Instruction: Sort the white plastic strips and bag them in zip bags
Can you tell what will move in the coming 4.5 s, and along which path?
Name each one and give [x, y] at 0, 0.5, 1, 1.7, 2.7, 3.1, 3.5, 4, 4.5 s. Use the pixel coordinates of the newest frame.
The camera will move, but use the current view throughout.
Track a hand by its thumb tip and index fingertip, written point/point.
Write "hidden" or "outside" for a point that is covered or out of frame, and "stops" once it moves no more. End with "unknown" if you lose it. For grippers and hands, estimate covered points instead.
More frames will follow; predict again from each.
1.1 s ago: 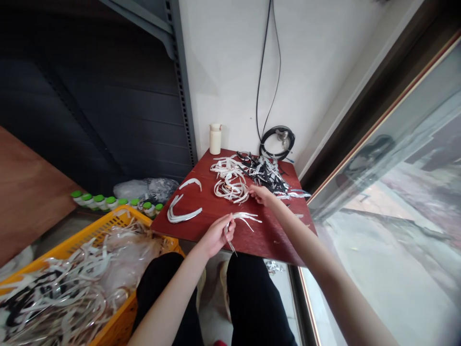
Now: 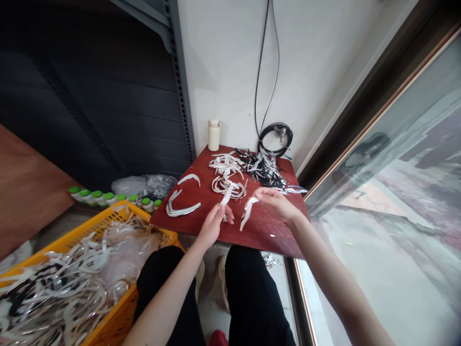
bundle of white plastic strips: [226, 197] [228, 210] [231, 207] [235, 203] [233, 214] [220, 213] [219, 210] [215, 210] [209, 200]
curved white plastic strip: [250, 204] [234, 200] [239, 205] hidden hidden hidden hidden hidden hidden
left hand: [225, 206]/[230, 212] [225, 206]/[233, 213] [226, 210]/[233, 209] [237, 215]/[238, 216] [231, 207]/[239, 214] [213, 198]/[221, 199] [214, 200]/[221, 200] [206, 198]/[214, 197] [211, 201]/[219, 199]
right hand: [257, 195]/[255, 198] [235, 203]/[235, 202] [242, 205]/[238, 210] [238, 208]/[238, 208] [233, 202]/[235, 211] [225, 227]/[228, 220] [223, 220]/[224, 221] [220, 238]/[220, 232] [207, 280]/[196, 278]

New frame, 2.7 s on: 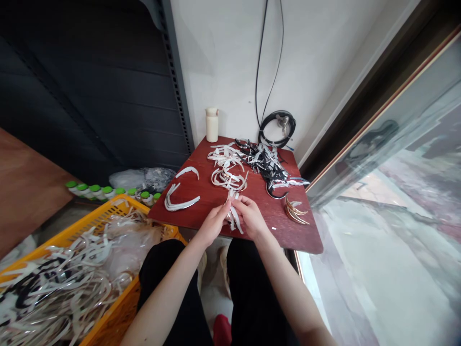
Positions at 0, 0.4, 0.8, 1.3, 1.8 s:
bundle of white plastic strips: [233, 209] [219, 207] [218, 205] [214, 204] [207, 194]
left hand: [230, 201]/[239, 208] [212, 192]/[221, 193] [212, 194]/[220, 194] [204, 192]/[213, 191] [210, 195]/[218, 193]
right hand: [232, 196]/[235, 205] [224, 221]/[228, 215] [223, 215]/[223, 216] [220, 232]/[220, 226] [207, 274]/[196, 272]

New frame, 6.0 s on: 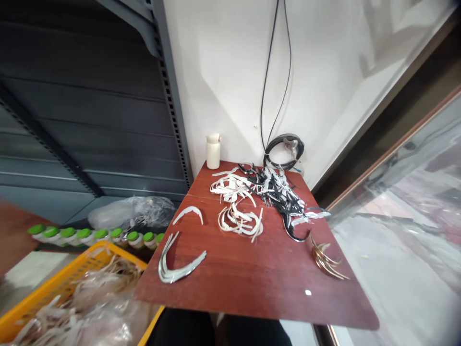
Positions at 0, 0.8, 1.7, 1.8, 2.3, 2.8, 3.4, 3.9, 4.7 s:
bundle of white plastic strips: hidden hidden [255, 283] [255, 285] [253, 303] [252, 299] [243, 299] [255, 300] [243, 292]
curved white plastic strip: hidden hidden hidden hidden hidden hidden hidden [276, 232] [308, 275]

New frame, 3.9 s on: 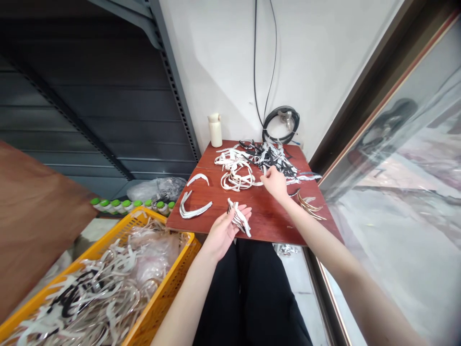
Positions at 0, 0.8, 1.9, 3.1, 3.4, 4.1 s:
bundle of white plastic strips: [239, 218] [228, 208] [236, 217] [224, 223] [226, 221] [233, 220]
curved white plastic strip: [260, 183] [272, 197] hidden [276, 209] stops
curved white plastic strip: hidden hidden hidden [252, 181] [264, 166] [245, 211]
left hand: [234, 209]/[243, 206] [239, 213]/[244, 211] [236, 210]/[239, 209] [222, 215]/[228, 212] [225, 216]/[232, 212] [241, 228]/[246, 218]
right hand: [264, 178]/[265, 175] [266, 185]/[266, 187] [327, 189]/[323, 186] [255, 178]/[257, 178] [262, 164]/[266, 165] [244, 227]/[249, 216]

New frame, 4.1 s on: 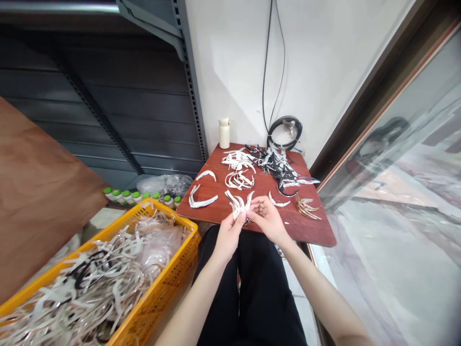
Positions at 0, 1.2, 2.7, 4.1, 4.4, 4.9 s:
bundle of white plastic strips: [238, 207] [249, 208] [256, 218] [254, 213] stops
left hand: [245, 213]/[249, 207] [255, 217]/[258, 217] [260, 237]/[267, 237] [252, 224]/[260, 238] [254, 227]/[263, 232] [254, 228]/[261, 238]
right hand: [247, 213]/[252, 205] [256, 211]/[254, 212] [250, 207]/[243, 208] [254, 218]/[255, 222] stops

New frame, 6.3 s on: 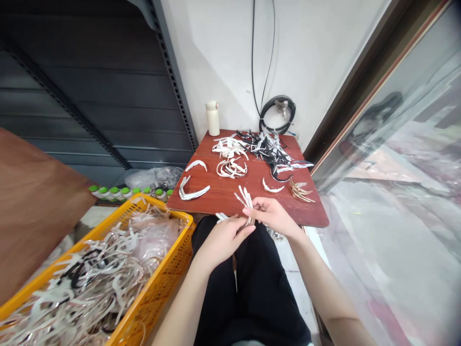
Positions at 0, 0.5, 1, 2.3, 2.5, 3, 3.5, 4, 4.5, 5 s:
bundle of white plastic strips: [247, 208] [246, 212] [241, 211] [239, 207] [234, 207] [236, 201] [236, 198] stops
left hand: [254, 228]/[253, 231] [258, 232]/[255, 233] [236, 204]/[238, 234] [237, 204]/[238, 211] [232, 198]/[239, 203] [234, 200]/[234, 207] [231, 199]/[228, 207] [231, 200]/[231, 207] [228, 199]/[227, 205] [227, 198]/[227, 202]
right hand: [246, 211]/[248, 215] [243, 211]/[248, 216] [244, 194]/[249, 209] [242, 211]/[238, 202] [243, 207]/[238, 200] [248, 195]/[241, 200] [248, 206]/[248, 196] [250, 202]/[252, 196] [255, 203]/[252, 197] [254, 204]/[252, 198]

